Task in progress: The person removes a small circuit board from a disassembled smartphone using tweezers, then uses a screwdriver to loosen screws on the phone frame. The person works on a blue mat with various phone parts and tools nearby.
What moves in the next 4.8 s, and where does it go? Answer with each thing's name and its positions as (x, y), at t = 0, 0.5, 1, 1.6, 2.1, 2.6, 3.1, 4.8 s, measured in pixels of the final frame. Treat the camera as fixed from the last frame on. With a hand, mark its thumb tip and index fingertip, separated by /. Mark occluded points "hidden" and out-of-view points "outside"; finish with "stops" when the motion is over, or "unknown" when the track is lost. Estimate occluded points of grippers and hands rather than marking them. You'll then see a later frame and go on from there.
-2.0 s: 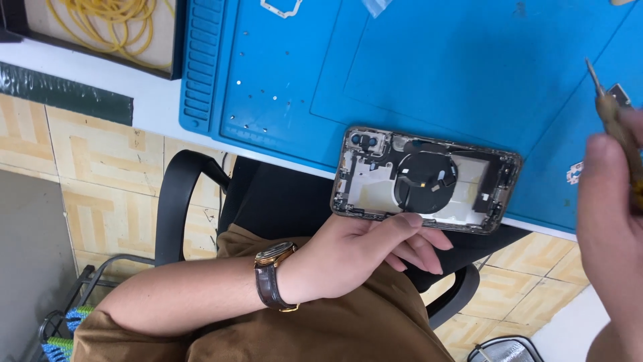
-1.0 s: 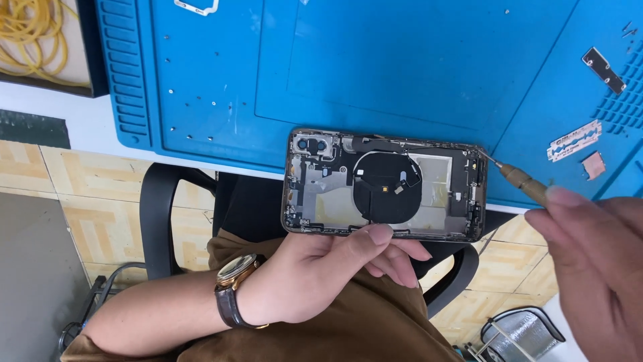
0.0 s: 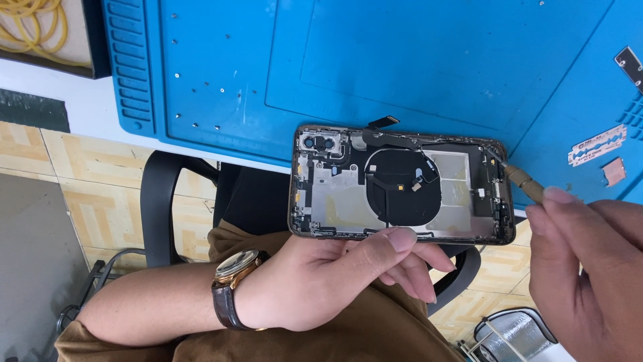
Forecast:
olive and yellow screwdriver: (530, 187) (542, 214) (520, 188) (630, 135) (568, 86) (614, 127) (563, 197) hidden
left hand: (401, 229)/(447, 267) (404, 223)/(456, 283) (410, 227)/(456, 285) (410, 223)/(456, 281) (409, 229)/(454, 283) (401, 228)/(447, 282) (399, 227)/(448, 280) unknown
right hand: (530, 228)/(550, 186) (499, 236)/(517, 187) (523, 225)/(530, 193) (590, 140)/(632, 90) (559, 99)/(577, 7) (588, 151)/(624, 34) (565, 238)/(583, 206) unknown

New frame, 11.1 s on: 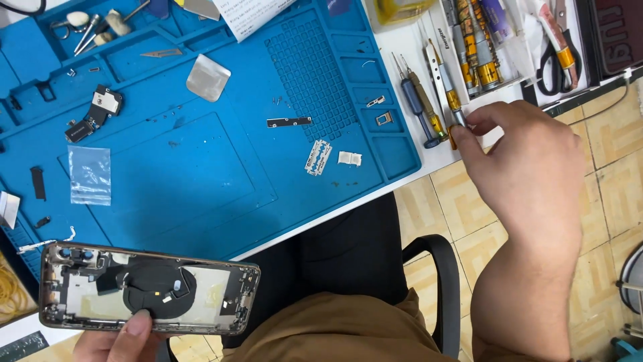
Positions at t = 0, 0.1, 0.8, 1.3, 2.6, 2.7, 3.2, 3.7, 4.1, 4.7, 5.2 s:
open smartphone housing: (150, 289) (147, 277) (122, 221) (157, 212) (164, 204) (163, 205) (163, 203) (140, 209) (151, 212) (152, 206) (157, 204)
silver and gold screwdriver: (451, 98) (451, 97) (418, 198) (306, 232) (294, 247) (294, 243) (270, 240) (270, 243) (253, 246) (297, 217) (257, 189)
left hand: (145, 310)/(144, 310) (138, 298)/(114, 254) (125, 255)/(91, 216) (161, 251)/(136, 222) (179, 238)/(118, 213) (179, 236)/(115, 213) (181, 236)/(118, 212) (160, 249)/(102, 213) (166, 249)/(114, 212) (170, 246)/(113, 211) (178, 243)/(114, 217)
right hand: (465, 128)/(470, 125) (465, 132)/(468, 137) (459, 246)/(429, 223) (285, 233)/(297, 213) (278, 252)/(296, 228) (281, 256)/(300, 234) (289, 274)/(270, 245) (289, 277)/(266, 247) (272, 279)/(253, 255) (322, 252)/(297, 223) (264, 193)/(237, 158)

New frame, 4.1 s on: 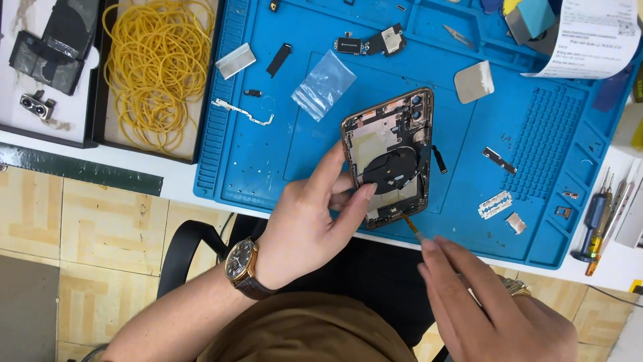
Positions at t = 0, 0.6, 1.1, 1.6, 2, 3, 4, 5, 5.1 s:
open smartphone housing: (389, 158) (390, 153) (383, 152) (384, 152) (376, 158) (420, 182) (452, 186) (439, 183) (436, 183)
olive and yellow screwdriver: (600, 226) (600, 226) (600, 226) (600, 226) (600, 226) (498, 290) (456, 242) (434, 226) (436, 224)
silver and gold screwdriver: (426, 241) (471, 241) (464, 198) (480, 207) outside hidden hidden hidden hidden
left hand: (367, 195)/(357, 135) (368, 194)/(353, 133) (365, 194)/(344, 137) (369, 194)/(353, 139) (371, 206)/(350, 139) (372, 212)/(368, 177) (387, 212)/(397, 176) (386, 208)/(398, 176) (385, 207)/(397, 177)
right hand: (422, 280)/(430, 251) (476, 286)/(475, 248) (467, 205)/(467, 161) (490, 222)/(498, 159) outside (496, 303)/(511, 279) (444, 237)/(455, 230) (432, 224)/(467, 220) (430, 225)/(474, 222)

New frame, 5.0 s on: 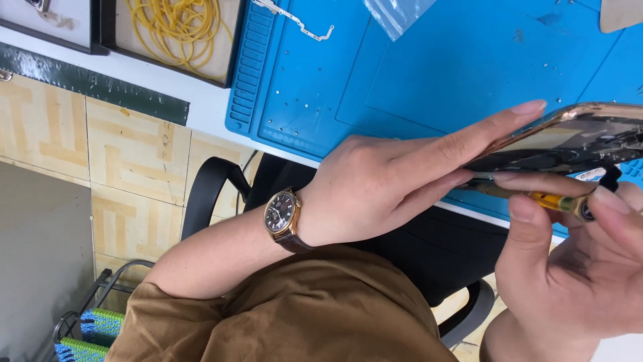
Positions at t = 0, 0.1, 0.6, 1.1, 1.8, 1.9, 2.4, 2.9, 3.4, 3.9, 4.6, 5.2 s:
open smartphone housing: (563, 141) (562, 141) (564, 135) (562, 131) (563, 125) (562, 124) (559, 121) (562, 121) (562, 117) stops
olive and yellow screwdriver: (527, 196) (527, 193) (525, 188) (518, 181) (528, 184) (529, 186) (571, 215) (518, 194) (509, 184) (511, 180) (518, 185) (522, 186)
left hand: (463, 166)/(506, 125) (463, 165)/(507, 126) (459, 166)/(502, 121) (460, 166)/(501, 119) (461, 167)/(498, 116) (460, 167)/(494, 116) (464, 167)/(493, 108) stops
right hand: (526, 195)/(595, 197) (519, 194)/(599, 199) (549, 197)/(599, 187) (530, 179)/(598, 176) (544, 187)/(611, 177) (531, 189)/(613, 178) (571, 205)/(608, 198) (516, 199)/(586, 194) (502, 184)/(590, 186) (502, 181)/(590, 169) (517, 187)/(596, 172) (523, 187)/(601, 174)

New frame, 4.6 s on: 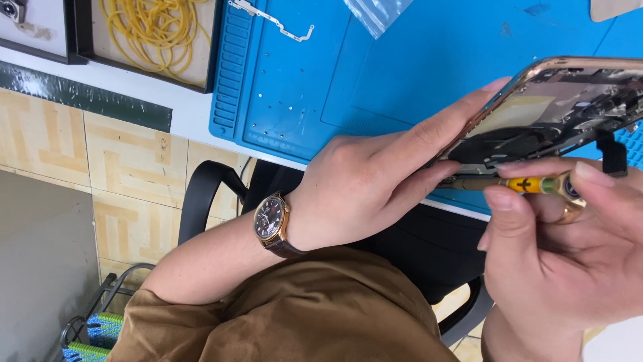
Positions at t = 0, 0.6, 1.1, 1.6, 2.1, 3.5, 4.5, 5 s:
open smartphone housing: (539, 114) (541, 113) (542, 110) (539, 110) (385, 62) (504, 76) (512, 77) (532, 100)
olive and yellow screwdriver: (502, 184) (507, 185) (492, 186) (524, 201) (593, 209) (535, 228) (531, 216) (546, 203)
left hand: (445, 163)/(472, 109) (449, 164)/(473, 106) (447, 163)/(472, 104) (453, 164)/(472, 103) (396, 142)/(338, 74) (432, 149)/(419, 79) (433, 150)/(417, 85) (432, 146)/(437, 94)
right hand: (502, 185)/(579, 169) (509, 185)/(585, 170) (484, 195)/(564, 176) (518, 200)/(602, 190) (574, 201)/(602, 205) (524, 233)/(536, 208) (518, 220)/(531, 196) (532, 206)/(540, 181)

